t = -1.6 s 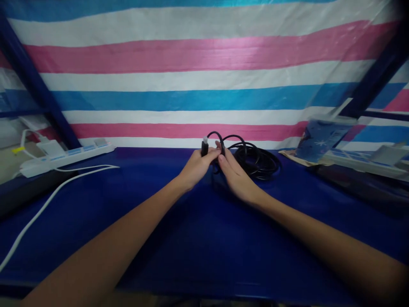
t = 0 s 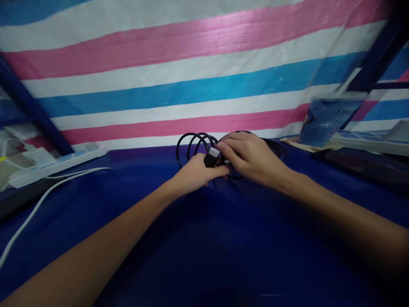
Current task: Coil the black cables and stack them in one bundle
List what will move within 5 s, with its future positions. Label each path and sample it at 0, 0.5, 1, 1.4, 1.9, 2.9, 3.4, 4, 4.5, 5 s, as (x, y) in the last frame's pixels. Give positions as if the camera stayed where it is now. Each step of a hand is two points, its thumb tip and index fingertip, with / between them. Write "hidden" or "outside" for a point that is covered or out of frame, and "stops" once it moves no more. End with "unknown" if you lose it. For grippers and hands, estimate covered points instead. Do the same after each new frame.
black HDMI cable: (202, 151) (208, 155) (218, 156) (230, 150) (229, 137) (218, 180) (226, 168) (219, 168) (217, 166) (217, 170)
left hand: (232, 169)/(225, 177) (229, 157)/(231, 165) (208, 154)/(218, 157) (227, 141)/(216, 148) (224, 139)/(228, 138) (223, 177)/(224, 179) (215, 165)/(221, 161) (216, 173)/(219, 175) (208, 171)/(210, 160) (209, 155)/(211, 153)
right hand: (218, 145)/(220, 158) (227, 129)/(218, 134) (222, 156)/(214, 117) (233, 132)/(230, 135) (237, 129)/(238, 139) (221, 160)/(227, 163) (225, 160)/(221, 166) (221, 165)/(226, 170) (219, 162)/(224, 171) (213, 156)/(215, 161)

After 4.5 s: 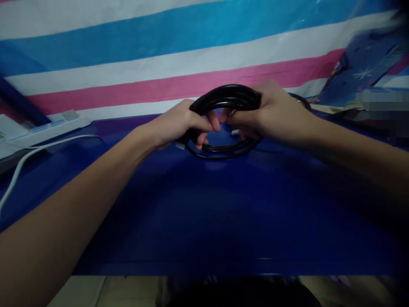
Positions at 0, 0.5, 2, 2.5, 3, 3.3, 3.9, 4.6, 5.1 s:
black HDMI cable: (224, 122) (224, 129) (217, 122) (156, 124) (116, 125) stops
left hand: (211, 130)/(215, 116) (213, 110)/(215, 107) (206, 99)/(201, 109) unknown
right hand: (227, 117)/(234, 127) (219, 110)/(222, 115) (230, 102)/(214, 83) (207, 122)/(203, 113) (205, 136)/(196, 127) (213, 134)/(203, 135) (288, 96)/(289, 91) (291, 102)/(290, 104) (289, 97)/(287, 102)

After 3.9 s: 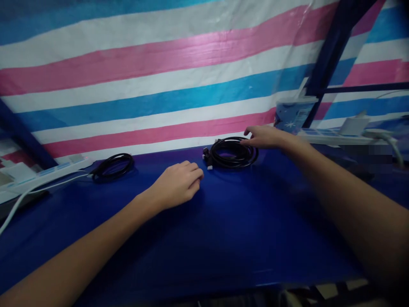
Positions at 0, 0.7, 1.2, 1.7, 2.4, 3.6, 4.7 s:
black HDMI cable: (233, 151) (233, 153) (232, 154) (199, 158) (174, 148) (175, 145) (165, 140)
left hand: (196, 179)/(198, 181) (188, 171)/(189, 173) (187, 174)/(188, 178) (185, 155)/(173, 143) (163, 136)/(166, 136) (161, 133)/(164, 138) (143, 110)/(134, 143)
right hand: (241, 143)/(243, 138) (245, 147)/(247, 146) (242, 144)/(242, 146) (193, 145)/(201, 143) (189, 152)/(192, 153) (189, 152)/(187, 149) (191, 149)/(194, 128)

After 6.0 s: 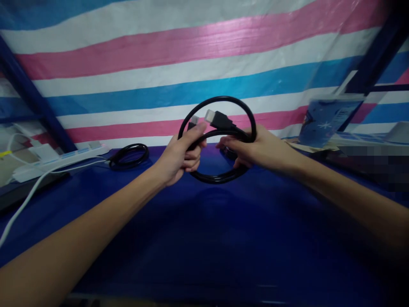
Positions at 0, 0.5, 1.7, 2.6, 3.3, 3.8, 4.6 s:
black HDMI cable: (217, 141) (216, 145) (205, 121) (160, 108) (224, 171) (220, 159) (227, 161)
left hand: (210, 122)/(204, 146) (189, 111)/(189, 134) (183, 103)/(179, 126) (144, 94)/(129, 108) (228, 148)/(215, 156) (218, 152)/(215, 154) (214, 175)/(216, 175)
right hand: (220, 140)/(222, 147) (245, 104)/(227, 126) (247, 115)/(251, 125) (284, 70)/(272, 103) (223, 159)/(217, 153) (222, 143)/(229, 152) (220, 167)/(226, 173)

